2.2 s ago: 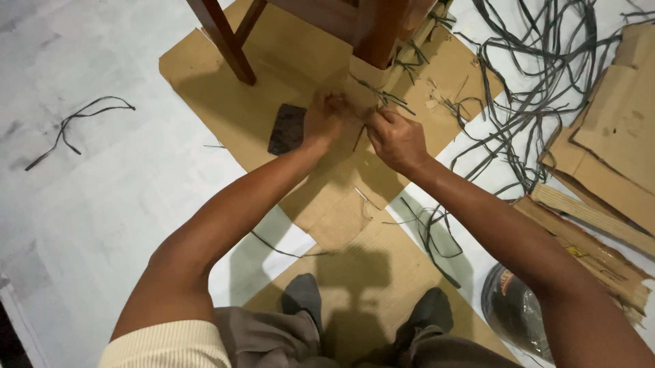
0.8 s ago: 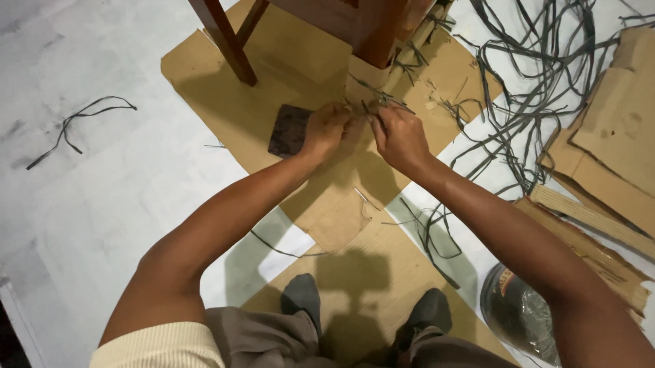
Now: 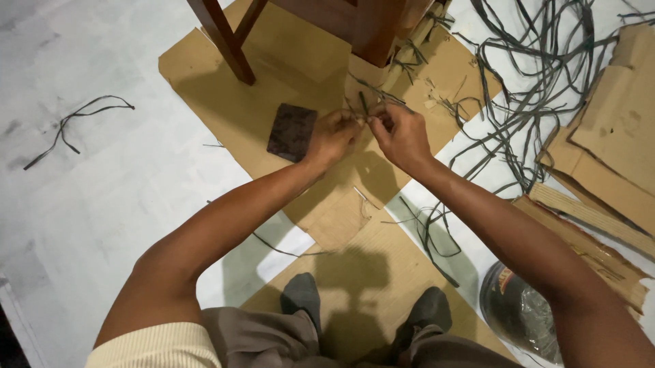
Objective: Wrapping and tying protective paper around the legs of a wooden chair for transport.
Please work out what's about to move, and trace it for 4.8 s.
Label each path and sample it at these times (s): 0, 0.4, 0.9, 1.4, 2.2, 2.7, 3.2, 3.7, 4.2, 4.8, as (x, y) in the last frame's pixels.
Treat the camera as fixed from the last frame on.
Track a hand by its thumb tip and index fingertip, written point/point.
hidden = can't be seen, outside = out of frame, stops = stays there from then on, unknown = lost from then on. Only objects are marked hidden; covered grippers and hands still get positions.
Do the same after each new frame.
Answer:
right hand: (375, 118)/(370, 117) (373, 128)/(368, 126) (390, 113)/(395, 113) (392, 101)/(395, 103) (379, 124)/(377, 116) (370, 125)/(367, 123) (375, 127)/(370, 126) (372, 125)/(369, 123) (369, 125)/(367, 125) (369, 126)/(365, 127)

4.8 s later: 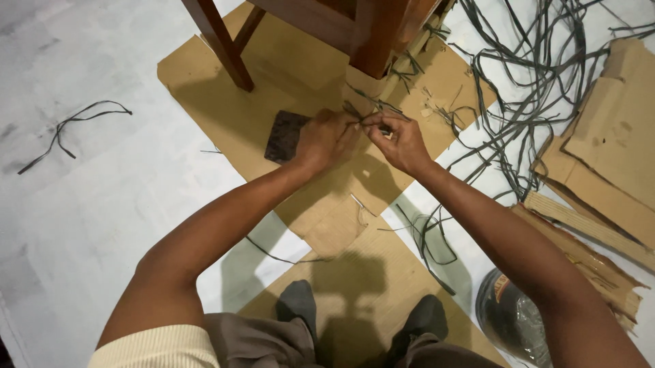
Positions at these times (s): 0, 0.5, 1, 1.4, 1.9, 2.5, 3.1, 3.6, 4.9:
short dark raffia string: hidden hidden hidden hidden hidden hidden hidden (443, 177) (374, 163)
left hand: (354, 125)/(356, 120) (355, 124)/(357, 119) (358, 126)/(357, 119) (355, 119)/(353, 118) (353, 132)/(352, 126) (370, 192)/(371, 191) (366, 219)/(368, 214) (379, 198)/(387, 189) (356, 162)/(350, 163)
right hand: (369, 127)/(365, 129) (369, 126)/(362, 125) (371, 127)/(366, 124) (383, 124)/(382, 122) (386, 138)/(387, 132) (430, 187)/(430, 182) (468, 175)/(471, 165) (446, 175)/(442, 173) (386, 153)/(379, 138)

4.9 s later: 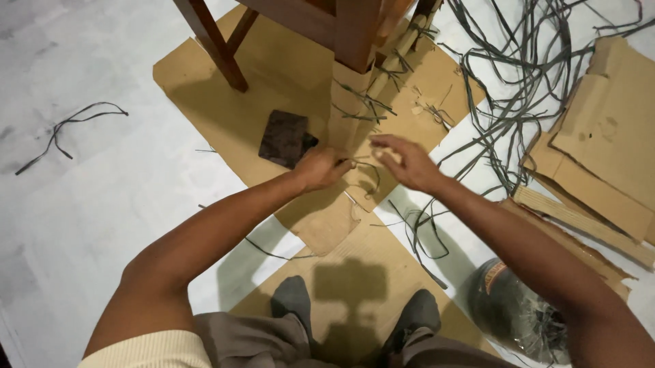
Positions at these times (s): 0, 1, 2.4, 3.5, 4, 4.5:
short dark raffia string: (368, 166) (384, 122) (347, 156) (345, 150) (347, 147) (351, 141)
left hand: (350, 164)/(345, 165) (340, 95)/(338, 73) (339, 150)/(340, 146) (346, 158)/(344, 164) (341, 157)/(342, 154) (344, 141)/(346, 137)
right hand: (380, 155)/(373, 140) (381, 103)/(376, 107) (358, 165)/(357, 163) (350, 147)/(348, 150) (354, 149)/(350, 148) (355, 147)/(355, 150)

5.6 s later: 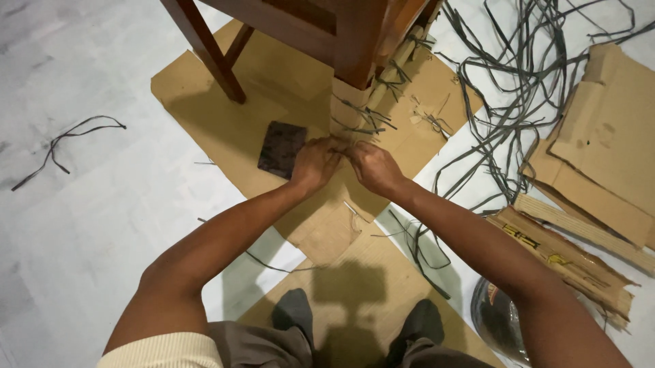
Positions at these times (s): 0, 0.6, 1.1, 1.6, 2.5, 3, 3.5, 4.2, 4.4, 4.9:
left hand: (339, 152)/(343, 148) (343, 157)/(339, 152) (336, 151)/(333, 148) (335, 147)/(338, 141) (333, 155)/(345, 145) (333, 151)/(343, 140) (343, 160)/(345, 153) (338, 151)/(345, 140) (342, 150)/(346, 145) (353, 144)/(348, 144)
right hand: (350, 157)/(349, 155) (355, 159)/(354, 158) (369, 142)/(374, 144) (374, 141)/(381, 144) (365, 155)/(362, 150) (377, 138)/(370, 136) (362, 156)/(355, 145) (353, 149)/(350, 149) (357, 151)/(351, 148) (361, 152)/(357, 154)

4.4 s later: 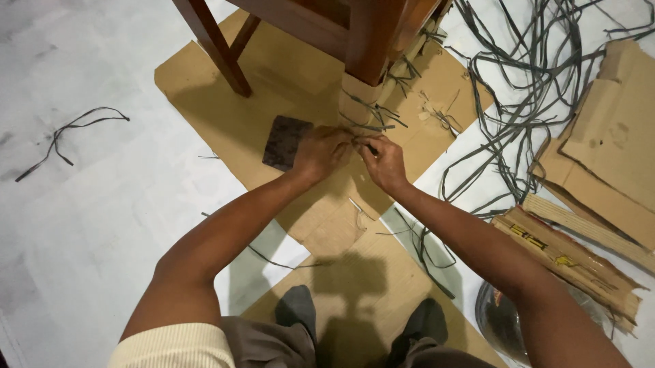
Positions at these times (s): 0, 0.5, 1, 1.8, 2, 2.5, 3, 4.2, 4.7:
left hand: (346, 144)/(351, 140) (357, 138)/(352, 138) (353, 134)/(349, 134) (350, 136)/(346, 136) (352, 135)/(347, 133) (351, 138)/(350, 138) (352, 140)/(348, 139) (351, 143)/(347, 138) (383, 178)/(385, 173)
right hand: (361, 145)/(355, 143) (366, 146)/(362, 149) (364, 140)/(360, 142) (361, 142)/(359, 140) (360, 144)/(359, 142) (364, 144)/(358, 141) (363, 144)/(360, 145) (371, 172)/(370, 169) (405, 213)/(404, 210)

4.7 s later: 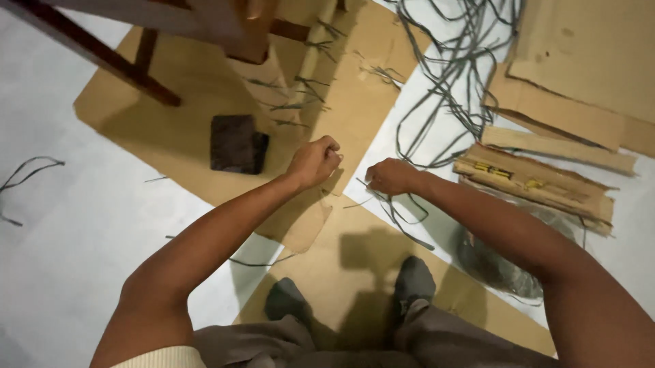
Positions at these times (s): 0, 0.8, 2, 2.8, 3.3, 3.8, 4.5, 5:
short dark raffia string: hidden (483, 122) (345, 129) (346, 117) (333, 168) (345, 179) (318, 158) (308, 151)
left hand: (335, 158)/(338, 153) (380, 168)/(381, 165) (329, 138)/(330, 145) (279, 139)/(278, 130) (292, 138)/(291, 119) (300, 138)/(306, 142) (295, 148)/(294, 147) (294, 147)/(294, 150)
right hand: (372, 185)/(371, 183) (480, 131)/(483, 123) (363, 120)/(357, 119) (366, 117)/(365, 121) (327, 136)/(328, 139) (325, 146)/(325, 143) (334, 150)/(335, 154) (327, 150)/(328, 144)

